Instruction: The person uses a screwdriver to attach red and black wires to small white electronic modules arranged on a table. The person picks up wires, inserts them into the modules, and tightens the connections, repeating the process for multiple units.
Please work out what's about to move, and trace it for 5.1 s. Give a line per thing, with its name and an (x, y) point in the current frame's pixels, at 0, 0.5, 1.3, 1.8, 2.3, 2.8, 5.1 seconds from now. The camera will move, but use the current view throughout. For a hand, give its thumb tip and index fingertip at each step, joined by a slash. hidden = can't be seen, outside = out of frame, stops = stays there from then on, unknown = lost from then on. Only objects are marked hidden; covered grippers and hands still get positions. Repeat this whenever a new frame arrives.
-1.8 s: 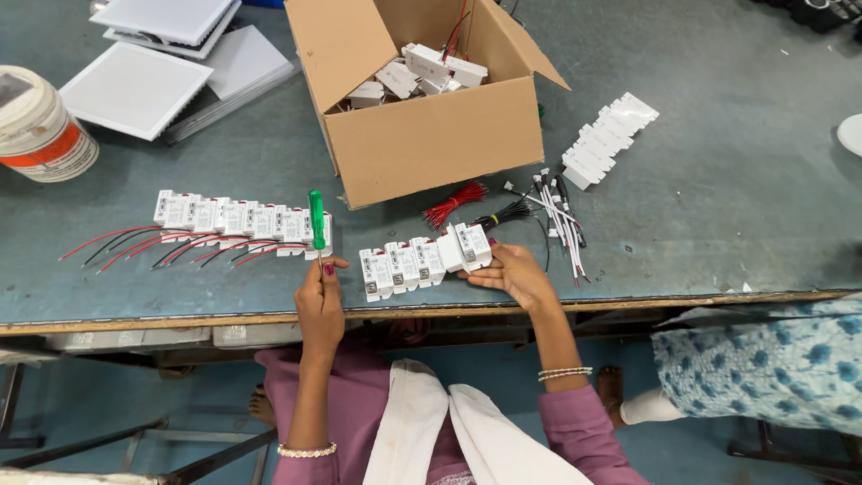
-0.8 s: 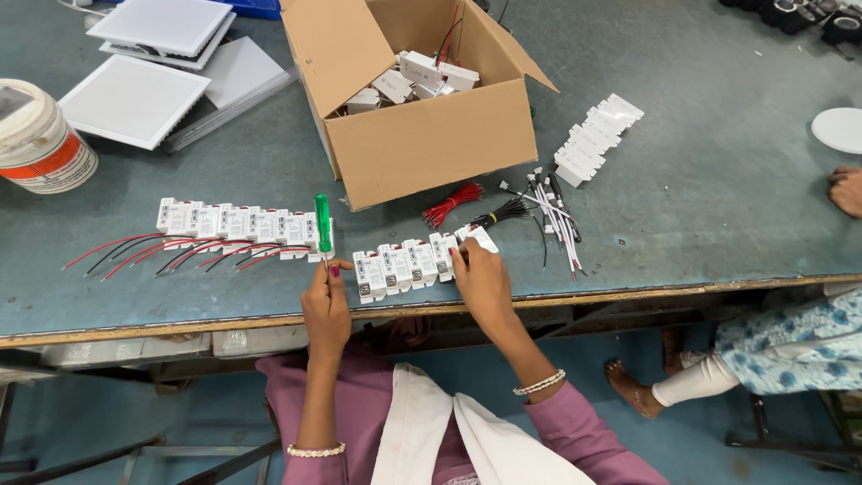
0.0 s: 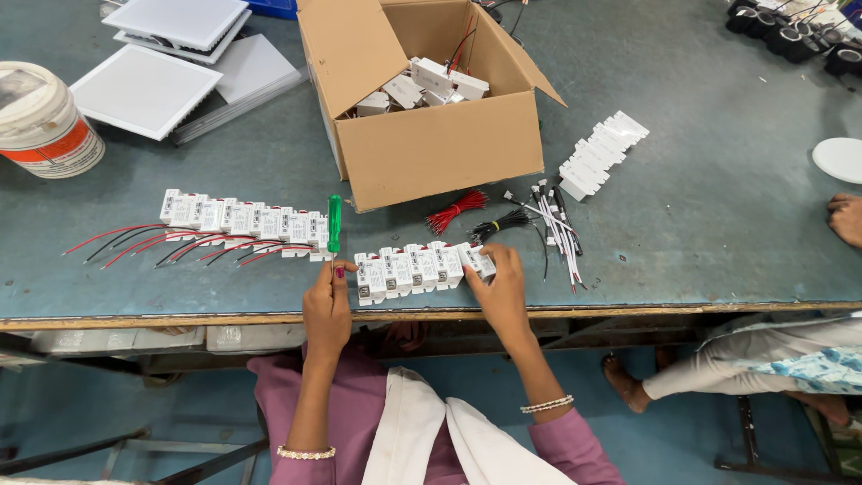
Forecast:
green-handled screwdriver: (334, 236) (332, 234) (516, 228) stops
tied bundle of black wires: (501, 224) (496, 226) (573, 253) (556, 262) (536, 249) (538, 255) (463, 225)
left hand: (339, 268)/(352, 269) (338, 266)/(352, 267) (526, 268)/(513, 228) (543, 269)/(538, 262) (528, 268)/(528, 256) (531, 266)/(525, 262) (534, 256)/(515, 236)
right hand: (471, 266)/(482, 251) (505, 228)/(501, 214) (578, 259)/(563, 250) (562, 269)/(560, 254) (543, 278)/(538, 263) (539, 278)/(534, 273) unknown

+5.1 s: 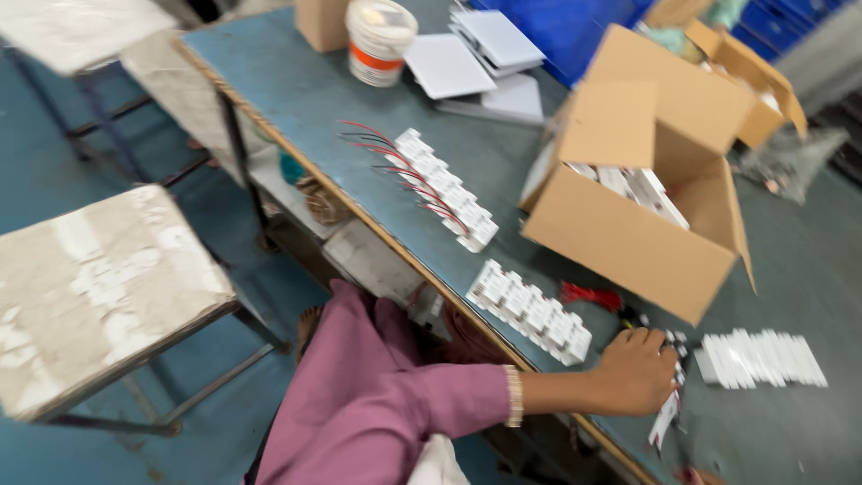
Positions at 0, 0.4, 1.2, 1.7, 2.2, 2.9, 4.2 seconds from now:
green-handled screwdriver: (654, 366) (654, 366) (644, 368) (683, 422) (674, 417) (585, 372) (735, 413)
tied bundle of black wires: (630, 321) (654, 335) stops
small bunch of loose black wires: hidden (601, 456) (555, 367) (551, 346) (553, 348) (557, 332) (578, 358)
white electronic module: (575, 342) (575, 342) (575, 342) (575, 342) (575, 342) (575, 342) (603, 368)
left hand: (669, 397)/(661, 367) (568, 465)/(572, 439) (549, 375)/(552, 375) (553, 358)/(551, 358) (558, 343)/(572, 360) (563, 326)/(576, 334) (579, 365)/(580, 354)

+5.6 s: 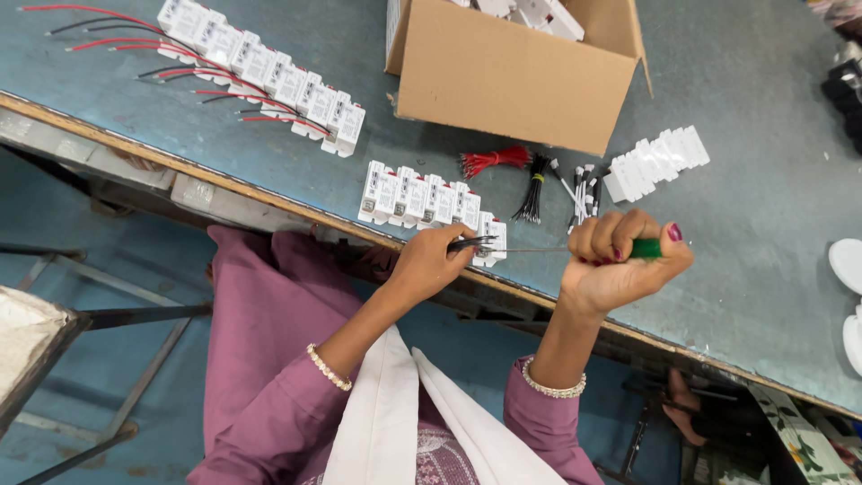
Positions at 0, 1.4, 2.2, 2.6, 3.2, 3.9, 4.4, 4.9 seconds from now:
green-handled screwdriver: (606, 249) (572, 251) (577, 246) (578, 247) (565, 243) (560, 252) (556, 246) (556, 242)
small bunch of loose black wires: (465, 244) (429, 241) (434, 242) (434, 243) stops
white electronic module: (465, 207) (467, 237) stops
left hand: (469, 249)/(470, 238) (443, 250)/(443, 235) (445, 251)/(443, 235) (444, 250)/(442, 235) (443, 258)/(445, 241) stops
right hand: (679, 233)/(631, 259) (645, 234)/(596, 260) (653, 230)/(605, 257) (652, 230)/(604, 258) (637, 221)/(594, 250) (633, 234)/(588, 261) (629, 221)/(587, 252) (626, 221)/(584, 248)

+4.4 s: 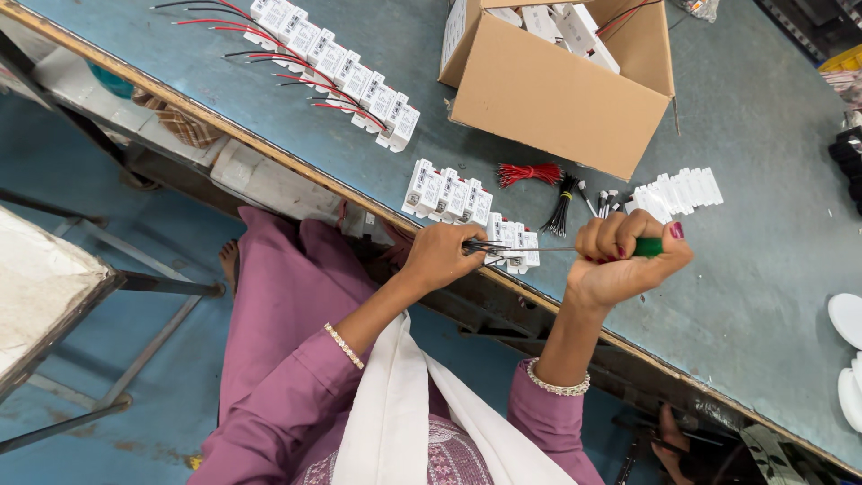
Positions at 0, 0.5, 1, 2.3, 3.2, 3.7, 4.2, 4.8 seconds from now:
green-handled screwdriver: (606, 248) (605, 245) (612, 251) (575, 226) (588, 242) (580, 239) (601, 235) (537, 220)
small bunch of loose black wires: (478, 245) (479, 247) (477, 241) (443, 223) (443, 231) (449, 237) (420, 226) (409, 211)
white electronic module: (477, 203) (477, 203) (477, 203) (473, 214) (480, 235) stops
white electronic module: (451, 195) (451, 195) (451, 195) (451, 195) (451, 195) (451, 195) (451, 195) (453, 216)
left hand: (483, 253)/(483, 241) (482, 254)/(482, 241) (474, 247)/(475, 237) (450, 228)/(450, 220) (455, 245)/(453, 239) (460, 250)/(455, 243) (428, 227)/(433, 231) (417, 219)/(427, 205)
right hand: (680, 230)/(634, 257) (676, 230)/(630, 254) (685, 239)/(636, 262) (641, 210)/(593, 235) (661, 228)/(610, 252) (651, 223)/(600, 250) (665, 221)/(606, 241) (592, 195)/(553, 225)

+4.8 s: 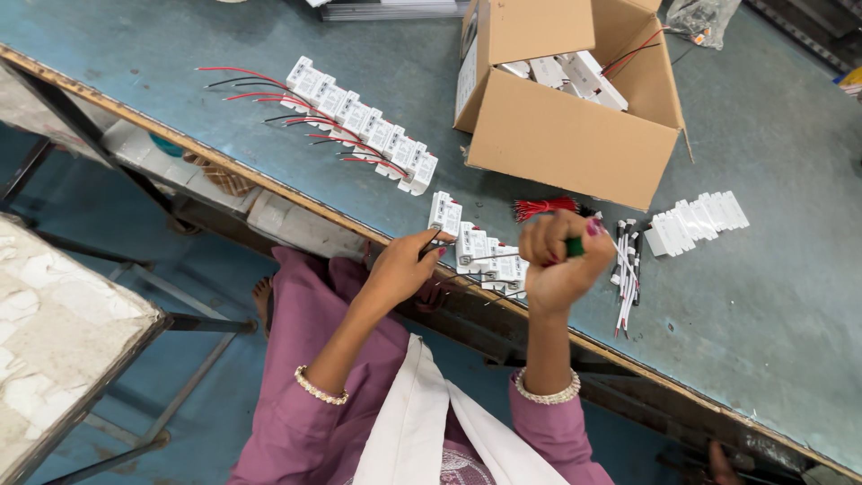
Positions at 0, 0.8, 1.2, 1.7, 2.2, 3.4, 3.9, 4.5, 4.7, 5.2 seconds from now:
green-handled screwdriver: (550, 251) (553, 247) (548, 246) (556, 248) (560, 247) (513, 220) (515, 216) (507, 210) stops
small bunch of loose black wires: (430, 245) (432, 256) (431, 256) (438, 261) (442, 258) (400, 223) (403, 225) stops
left hand: (437, 253)/(446, 239) (436, 264)/(433, 247) (444, 263)/(440, 261) (454, 270)/(445, 266) (459, 267)/(449, 265) (415, 236)/(412, 234) (411, 236)/(408, 232) (415, 235)/(407, 234) stops
right hand: (599, 226)/(565, 255) (610, 220)/(574, 254) (604, 219)/(569, 253) (612, 220)/(576, 254) (616, 221)/(579, 253) (565, 192)/(532, 223) (572, 185)/(536, 219) (557, 176)/(525, 213) stops

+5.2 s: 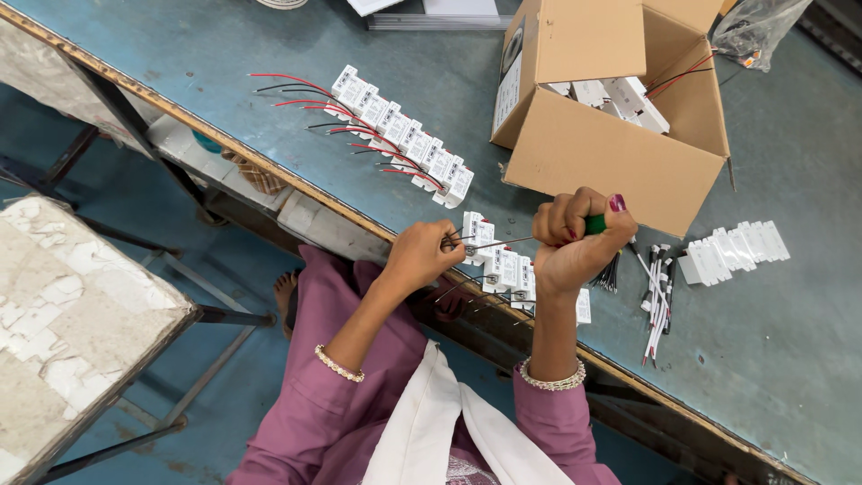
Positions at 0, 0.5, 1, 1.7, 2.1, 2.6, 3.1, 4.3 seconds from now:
green-handled screwdriver: (566, 230) (573, 231) (574, 234) (658, 258) (490, 284) (494, 290) (565, 340) (672, 344)
bundle of red wires: (584, 227) (584, 227) (584, 227) (584, 227) (584, 227) (584, 227) (584, 227) (642, 295)
small bunch of loose black wires: (451, 241) (455, 241) (456, 243) (453, 238) (454, 239) (431, 235) hidden hidden
left hand: (462, 248)/(451, 246) (463, 251)/(455, 246) (463, 252)/(456, 247) (466, 246)/(461, 239) (464, 245)/(459, 239) (405, 240)/(402, 244) (571, 283)/(579, 294) (644, 301)/(631, 303)
right hand: (622, 203)/(584, 236) (631, 203)/(589, 235) (633, 206)/(592, 238) (689, 228)/(651, 259) (470, 265)/(476, 230) (477, 267)/(480, 232) (549, 318)/(546, 294) (665, 311)/(653, 308)

